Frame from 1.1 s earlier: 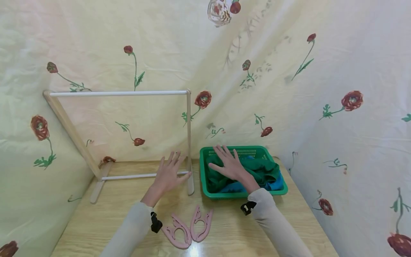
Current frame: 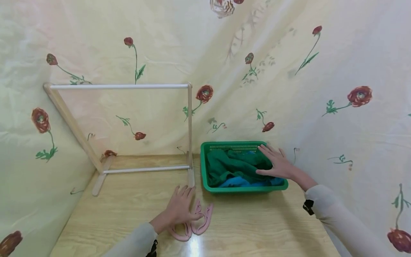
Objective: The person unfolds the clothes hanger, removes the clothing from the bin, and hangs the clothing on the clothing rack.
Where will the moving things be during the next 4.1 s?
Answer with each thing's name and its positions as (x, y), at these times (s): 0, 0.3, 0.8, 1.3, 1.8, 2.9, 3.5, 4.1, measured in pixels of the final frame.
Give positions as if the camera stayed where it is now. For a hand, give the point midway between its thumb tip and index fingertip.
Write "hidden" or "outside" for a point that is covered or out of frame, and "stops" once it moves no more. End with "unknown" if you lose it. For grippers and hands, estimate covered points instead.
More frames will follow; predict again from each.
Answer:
pink folding clothes hanger: (202, 222) (202, 222) (202, 218) (198, 210) (198, 208) (198, 208) (196, 209) (196, 205)
left hand: (206, 200) (207, 208) (207, 214) (202, 208) (204, 206) stops
right hand: (264, 159) (276, 163) (284, 170) (283, 173) stops

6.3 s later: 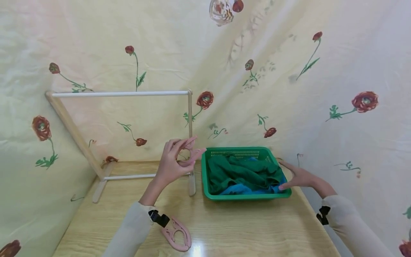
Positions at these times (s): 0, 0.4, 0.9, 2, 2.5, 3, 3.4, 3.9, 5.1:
pink folding clothes hanger: (187, 155) (189, 152) (194, 150) (202, 151) (205, 153) (207, 155) (207, 157) (207, 161) (208, 164)
left hand: (199, 151) (200, 148) (205, 146) (211, 147) (207, 143) (206, 145) (205, 148) (205, 150) (206, 152)
right hand: (285, 174) (271, 155) (243, 146) (217, 154) (219, 151) (223, 148) (221, 149) (221, 151) (223, 154)

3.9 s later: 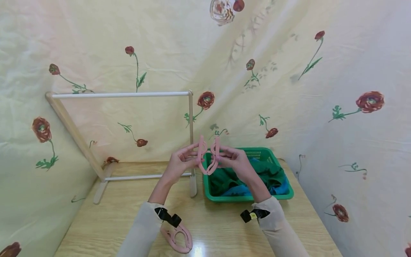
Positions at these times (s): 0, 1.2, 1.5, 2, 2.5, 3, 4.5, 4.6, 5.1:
pink folding clothes hanger: (208, 162) (209, 164) (209, 164) (208, 163) (210, 160) (209, 157) (208, 146) stops
left hand: (206, 151) (207, 153) (205, 152) (200, 147) (196, 148) (192, 154) (201, 160) (200, 159) (197, 156)
right hand: (222, 151) (224, 155) (227, 157) (232, 160) (236, 159) (239, 157) (238, 149) (238, 150) (234, 157)

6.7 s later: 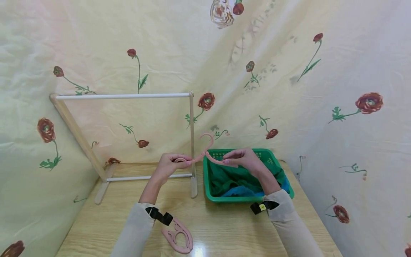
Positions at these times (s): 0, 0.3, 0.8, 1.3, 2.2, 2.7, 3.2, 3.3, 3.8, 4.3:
pink folding clothes hanger: (205, 152) (204, 152) (204, 152) (204, 152) (204, 151) (203, 151) (201, 148) (200, 147) (199, 145) (199, 143)
left hand: (197, 161) (197, 161) (196, 161) (196, 161) (196, 160) (195, 160) (193, 157) (192, 156) (192, 155) (191, 152)
right hand: (231, 159) (232, 159) (232, 158) (231, 157) (235, 153) (237, 151) (241, 149) (242, 148) (245, 147) (247, 145)

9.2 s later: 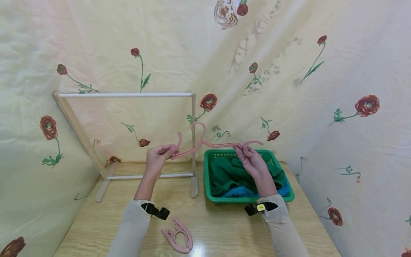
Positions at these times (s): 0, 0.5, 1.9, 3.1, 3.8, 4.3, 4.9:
pink folding clothes hanger: (202, 141) (203, 140) (205, 137) (210, 134) (209, 131) stops

